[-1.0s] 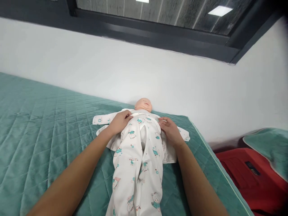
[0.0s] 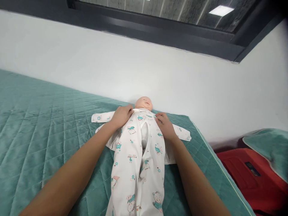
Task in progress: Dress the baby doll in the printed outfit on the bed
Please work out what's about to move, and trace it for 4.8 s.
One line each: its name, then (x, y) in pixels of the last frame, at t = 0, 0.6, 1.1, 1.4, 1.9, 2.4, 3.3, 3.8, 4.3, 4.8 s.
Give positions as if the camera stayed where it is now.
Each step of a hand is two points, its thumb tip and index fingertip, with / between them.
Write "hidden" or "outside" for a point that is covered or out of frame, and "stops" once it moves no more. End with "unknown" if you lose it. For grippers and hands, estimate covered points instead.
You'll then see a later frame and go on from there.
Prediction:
white printed baby pants: (138, 157) (138, 156) (137, 158) (134, 161) (135, 160) (136, 169) (142, 164) (143, 176) (143, 165) (148, 184)
left hand: (133, 110)/(133, 111) (133, 113)/(139, 110) (124, 124)/(129, 115) (123, 130)/(127, 120) (119, 127)/(125, 121) outside/(118, 209) outside outside outside/(143, 208) outside
right hand: (155, 117)/(155, 123) (156, 116)/(154, 116) (150, 129)/(148, 128) (137, 135)/(140, 137) (145, 133)/(146, 134) (143, 162)/(140, 145) outside outside outside outside

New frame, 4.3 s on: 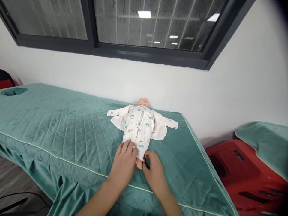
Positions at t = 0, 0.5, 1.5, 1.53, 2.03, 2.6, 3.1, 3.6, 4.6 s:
white printed baby pants: (139, 132) (139, 134) (138, 139) stops
left hand: (132, 154)/(138, 150) (134, 163)/(141, 158) (132, 135)/(134, 132) (132, 135)/(134, 132) (131, 131)/(131, 131) (120, 131)/(126, 133) (117, 120)/(112, 118) (109, 115)/(109, 116) (112, 117)/(111, 116)
right hand: (144, 161)/(143, 158) (150, 167)/(150, 171) (151, 139)/(145, 136) (151, 139)/(145, 136) (151, 138)/(150, 140) (155, 133)/(154, 137) (164, 124)/(165, 127) (171, 122)/(170, 122) unknown

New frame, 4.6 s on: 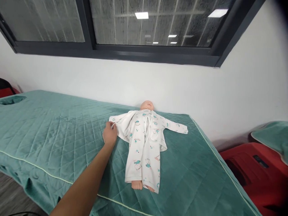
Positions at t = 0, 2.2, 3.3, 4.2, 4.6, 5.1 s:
left hand: (115, 125)/(113, 124) (114, 124)/(115, 124) (142, 122)/(143, 124) (146, 109)/(148, 110) (147, 107)/(148, 108) (146, 110)/(147, 109)

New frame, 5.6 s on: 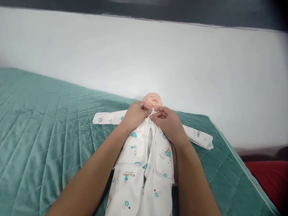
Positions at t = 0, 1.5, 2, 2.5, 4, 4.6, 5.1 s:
left hand: (152, 111)/(153, 111) (148, 110)/(155, 109) (146, 119)/(150, 120) (153, 123)/(154, 126) (153, 129)/(150, 131) (153, 128)/(149, 127) (154, 125)/(154, 122)

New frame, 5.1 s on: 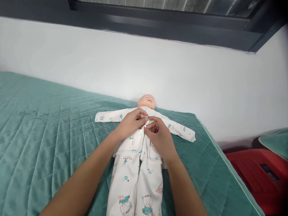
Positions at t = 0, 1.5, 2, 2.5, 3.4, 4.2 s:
left hand: (148, 118)/(148, 116) (146, 117)/(149, 117) (144, 116)/(147, 118) (143, 121)/(143, 125) (146, 132)/(143, 133) (147, 133)/(143, 134)

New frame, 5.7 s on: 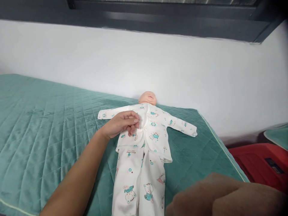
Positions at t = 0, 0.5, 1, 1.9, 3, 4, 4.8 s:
left hand: (139, 120)/(138, 121) (124, 108)/(124, 108) (113, 118)/(116, 109) (98, 119)/(102, 111) (135, 152)/(140, 140) (144, 154)/(147, 154) (117, 153)/(120, 152)

